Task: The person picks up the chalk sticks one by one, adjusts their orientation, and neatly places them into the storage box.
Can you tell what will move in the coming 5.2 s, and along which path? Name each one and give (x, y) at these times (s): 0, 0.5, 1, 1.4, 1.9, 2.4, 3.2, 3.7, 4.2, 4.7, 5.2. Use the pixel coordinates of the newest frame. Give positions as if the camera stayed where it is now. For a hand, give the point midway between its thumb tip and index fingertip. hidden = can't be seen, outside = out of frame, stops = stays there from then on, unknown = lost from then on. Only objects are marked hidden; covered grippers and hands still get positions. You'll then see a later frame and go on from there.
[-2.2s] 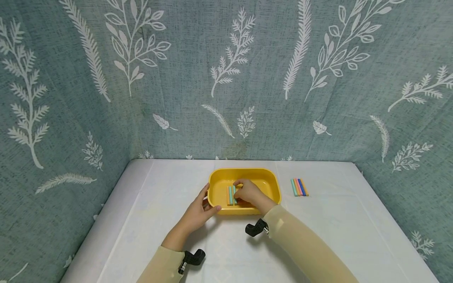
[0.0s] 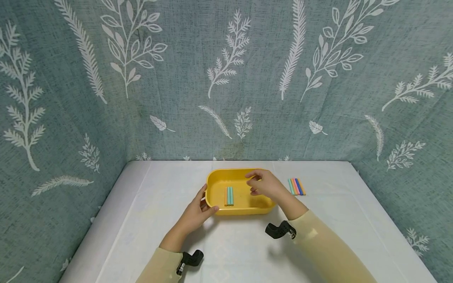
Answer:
orange chalk stick: (302, 186) (302, 186) (302, 186) (302, 186) (302, 186) (302, 186) (303, 187) (307, 187) (305, 181) (296, 177) (283, 176)
right hand: (240, 179) (257, 175) (277, 169) (286, 172) (294, 177) (294, 180) (295, 184) (299, 182) (298, 175) (289, 171) (276, 171)

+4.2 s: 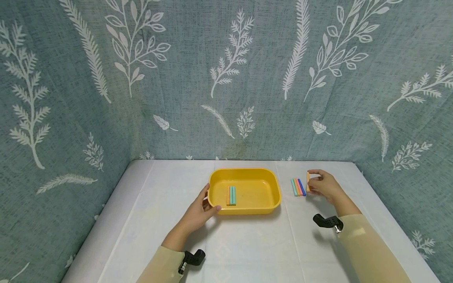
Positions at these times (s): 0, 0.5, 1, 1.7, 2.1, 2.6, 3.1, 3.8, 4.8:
orange chalk stick: (308, 182) (299, 177) (286, 176) (262, 181) (250, 184) (243, 188) (240, 192) (238, 194) (232, 202)
right hand: (301, 176) (292, 172) (279, 171) (255, 175) (244, 178) (236, 183) (233, 189) (231, 189) (229, 194)

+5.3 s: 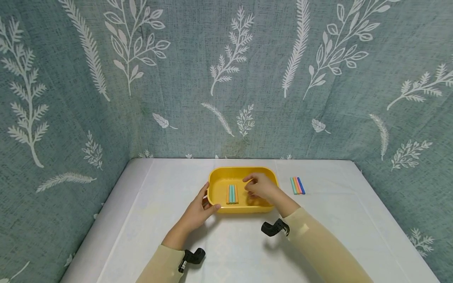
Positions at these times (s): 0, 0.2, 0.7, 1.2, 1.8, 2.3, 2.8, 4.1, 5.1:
right hand: (238, 184) (242, 183) (254, 180) (265, 177) (279, 175) (291, 173) (295, 175) (293, 182) (299, 182)

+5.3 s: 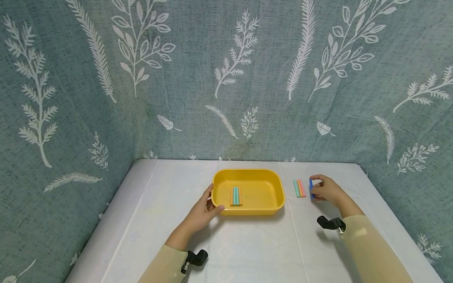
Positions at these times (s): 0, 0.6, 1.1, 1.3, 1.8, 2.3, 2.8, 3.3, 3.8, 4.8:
blue chalk stick: (311, 189) (310, 186) (307, 182) (304, 182) (295, 180) (281, 178) (264, 182) (253, 188) (247, 191) (244, 195)
right hand: (304, 184) (303, 182) (299, 178) (296, 177) (287, 175) (273, 173) (256, 177) (246, 183) (239, 188) (237, 190)

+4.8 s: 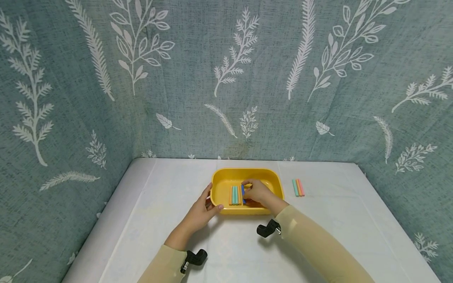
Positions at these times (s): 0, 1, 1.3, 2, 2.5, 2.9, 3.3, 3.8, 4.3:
right hand: (236, 190) (239, 189) (242, 188) (255, 182) (268, 177) (277, 175) (287, 174) (294, 176) (295, 180)

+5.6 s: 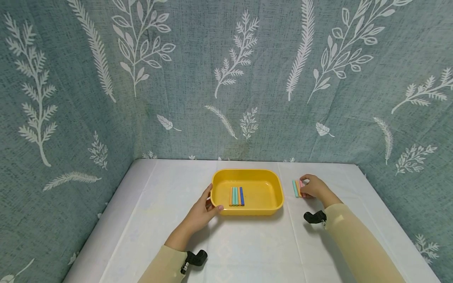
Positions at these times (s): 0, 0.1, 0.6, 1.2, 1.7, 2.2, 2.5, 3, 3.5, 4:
pink chalk stick: (302, 188) (303, 188) (305, 189) (303, 187) (298, 182) (286, 180) (277, 180) (263, 184) (254, 188) (248, 191)
right hand: (294, 185) (294, 185) (297, 186) (295, 182) (289, 177) (278, 174) (269, 175) (256, 179) (247, 183) (241, 188)

